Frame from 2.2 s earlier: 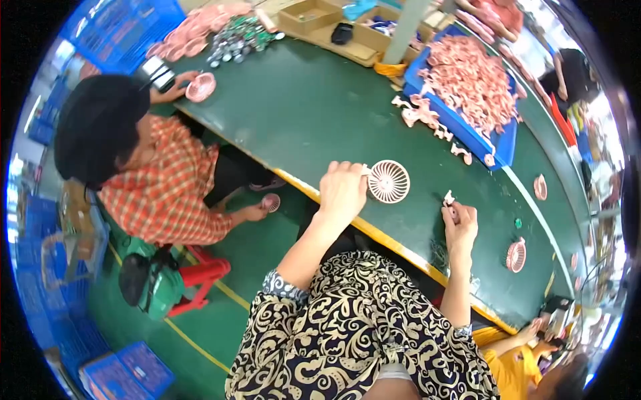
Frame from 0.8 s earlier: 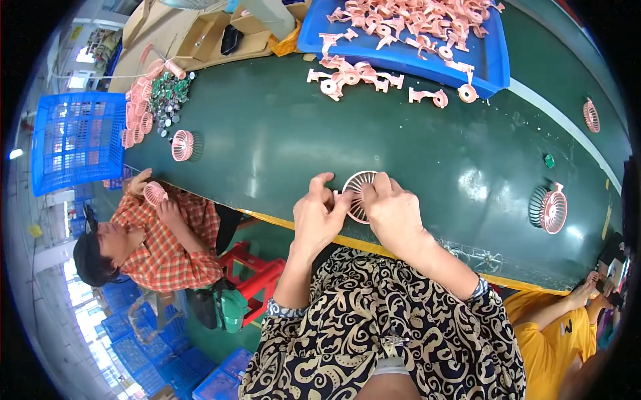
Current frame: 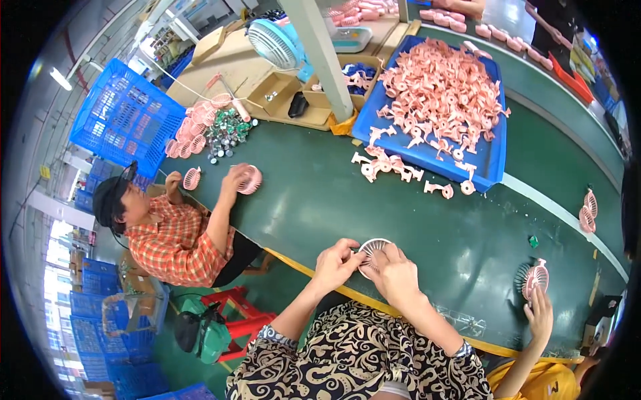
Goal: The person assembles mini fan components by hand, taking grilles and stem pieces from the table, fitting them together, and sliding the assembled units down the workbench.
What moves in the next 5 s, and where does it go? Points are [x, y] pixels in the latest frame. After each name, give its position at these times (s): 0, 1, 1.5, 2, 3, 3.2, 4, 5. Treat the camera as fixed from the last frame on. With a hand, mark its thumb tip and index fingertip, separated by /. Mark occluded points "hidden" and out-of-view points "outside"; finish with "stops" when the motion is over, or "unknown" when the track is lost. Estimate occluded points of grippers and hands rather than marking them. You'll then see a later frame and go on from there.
pink round fan grille: [376, 257] [526, 280] stops
pink round fan grille: [248, 179] [264, 183] [340, 232] [358, 248] [375, 256] [375, 257] [375, 257] [412, 258]
pink plastic stem piece: [439, 188] [439, 188] [435, 218] [453, 257] [370, 258] [369, 258] [366, 258] [402, 253]
left hand: [359, 254]/[355, 246] [273, 201]/[264, 186] [368, 274]/[363, 240] [335, 254]/[334, 233] [349, 256]/[352, 251] [348, 256]/[350, 254] [365, 257]/[353, 233] [344, 237]/[343, 224]
right hand: [364, 270]/[375, 259] [446, 219]/[454, 199] [436, 225]/[442, 214] [451, 265]/[460, 255] [376, 265]/[382, 256] [376, 265]/[381, 258] [378, 264]/[383, 261] [398, 281]/[412, 261]

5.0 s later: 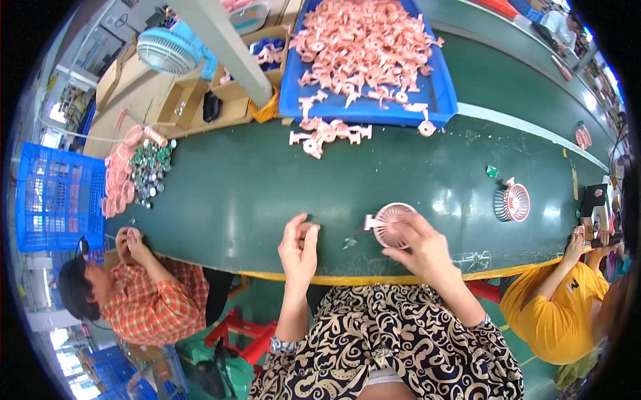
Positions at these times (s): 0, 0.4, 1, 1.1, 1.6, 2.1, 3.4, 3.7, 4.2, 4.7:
pink round fan grille: [396, 225] [516, 187] [524, 187] stops
handful of pink stem pieces: hidden hidden hidden hidden hidden [354, 88] [343, 83] [345, 66] [359, 139] [374, 163]
left hand: [312, 228]/[307, 215] [326, 226]/[320, 217] [331, 225]/[325, 216] [332, 227]/[325, 218] [334, 228]/[328, 219] [330, 229]/[324, 221] [320, 222]/[315, 217] stops
right hand: [389, 251]/[395, 226] [507, 188]/[517, 179] [324, 68]/[324, 26] [307, 61]/[308, 22] [336, 80]/[343, 72] [371, 106]/[361, 50] [350, 100]/[341, 70] [358, 82]/[351, 50] [374, 140]/[360, 115] [388, 176]/[397, 136]

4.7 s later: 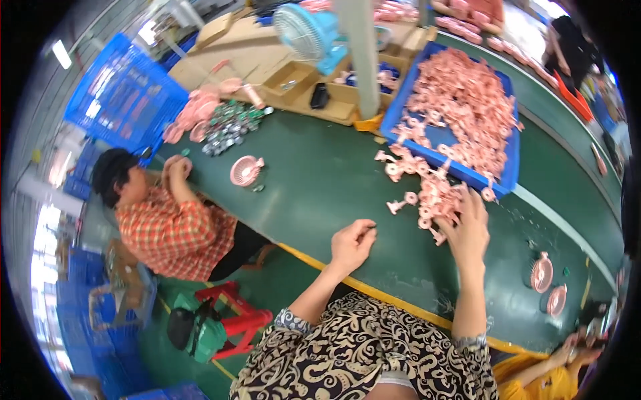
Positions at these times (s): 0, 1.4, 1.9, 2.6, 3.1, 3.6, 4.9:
pink round fan grille: [245, 171] [397, 251] [389, 250] [391, 250] [397, 256] [399, 261] [525, 279]
pink plastic stem piece: hidden [426, 220] [430, 260] [430, 271] [430, 260] [389, 258] hidden
left hand: [372, 230]/[371, 224] [391, 281]/[386, 232] [363, 260]/[364, 230] [362, 248]/[360, 246] [368, 251]/[367, 249] [373, 252]/[372, 254] [261, 170]/[254, 167]
right hand: [443, 219]/[464, 190] [421, 234]/[427, 222] [428, 262]/[435, 247] [438, 269]/[436, 256] [431, 271]/[441, 258] [397, 263]/[402, 259] [483, 272]/[495, 265]

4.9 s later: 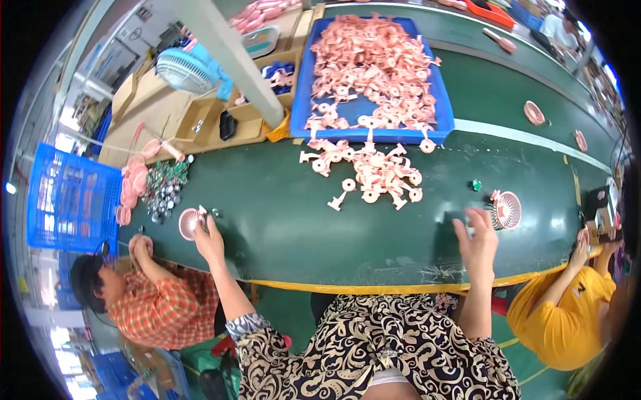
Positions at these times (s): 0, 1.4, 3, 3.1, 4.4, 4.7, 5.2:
pink round fan grille: [191, 224] [347, 241] [361, 245] stops
pink plastic stem piece: hidden [433, 214] [349, 248] stops
left hand: [209, 217]/[202, 217] [320, 253]/[318, 247] [352, 245]/[324, 226] [352, 246]/[324, 225] [345, 245]/[339, 238] [348, 247]/[335, 235] [352, 245]/[335, 230]
right hand: [459, 223]/[467, 211] [434, 220]/[439, 208] [367, 249]/[369, 244] [369, 249]/[370, 244] [363, 249]/[368, 245] stops

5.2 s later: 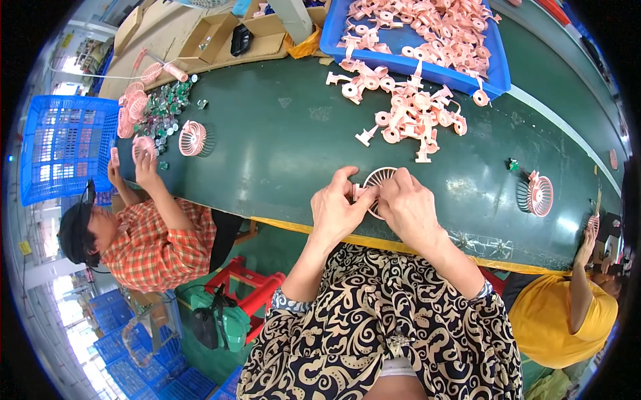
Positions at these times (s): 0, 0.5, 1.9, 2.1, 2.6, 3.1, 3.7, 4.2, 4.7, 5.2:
pink round fan grille: [385, 192] [386, 192] [534, 197] stops
pink round fan grille: [144, 149] [144, 149] [144, 149] [303, 150] [301, 151] [394, 198] [390, 195] [395, 206] stops
pink plastic stem piece: [481, 92] [481, 92] [477, 90] [484, 92] [483, 161] [471, 177] [475, 182] [382, 209] stops
left hand: [371, 190]/[353, 170] [367, 186]/[356, 173] [295, 215]/[295, 193] [297, 191]/[281, 164] [323, 178]/[281, 137] [383, 222]/[372, 169] [352, 201]/[350, 192] [354, 202]/[353, 201] [361, 199]/[357, 195] [372, 197]/[360, 179]
right hand: [385, 195]/[392, 194] [384, 198]/[391, 193] [475, 99]/[471, 99] [480, 96]/[474, 95] [487, 175]/[487, 168] [468, 185]/[473, 183] [471, 189]/[482, 177] [388, 217]/[396, 202] [394, 211]/[397, 207] [384, 220]/[392, 202]

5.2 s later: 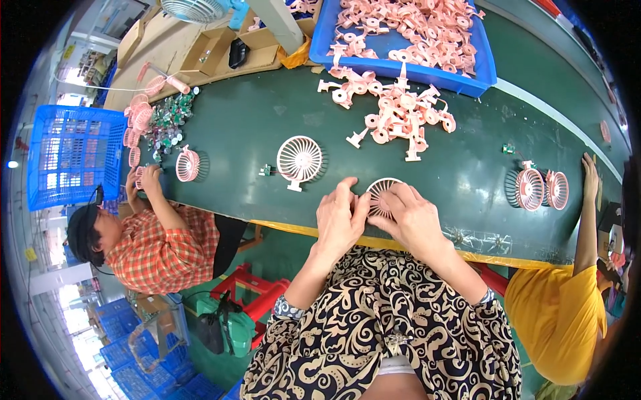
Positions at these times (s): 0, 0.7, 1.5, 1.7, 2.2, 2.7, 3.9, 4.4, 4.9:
pink round fan grille: [299, 159] [310, 160] [370, 198] [368, 196] [365, 198] [377, 207] [377, 208] [399, 207] [516, 179]
pink round fan grille: [387, 201] [526, 172] stops
pink plastic stem piece: hidden hidden [448, 106] [461, 145] [478, 173] [412, 195] [367, 208] [386, 208] [508, 170]
left hand: [366, 197]/[354, 181] [323, 183]/[287, 155] [349, 216]/[339, 183] [342, 211]/[336, 184] [337, 203]/[334, 194] [343, 208]/[343, 204] [358, 200]/[346, 184] [277, 156]/[262, 147] [186, 162]/[187, 166]
right hand: [378, 219]/[386, 201] [502, 164]/[513, 157] [456, 115]/[457, 101] [466, 151]/[466, 132] [483, 176]/[491, 164] [418, 201]/[426, 188] [380, 213]/[383, 208] [397, 222]/[403, 201] [502, 193]/[515, 183]

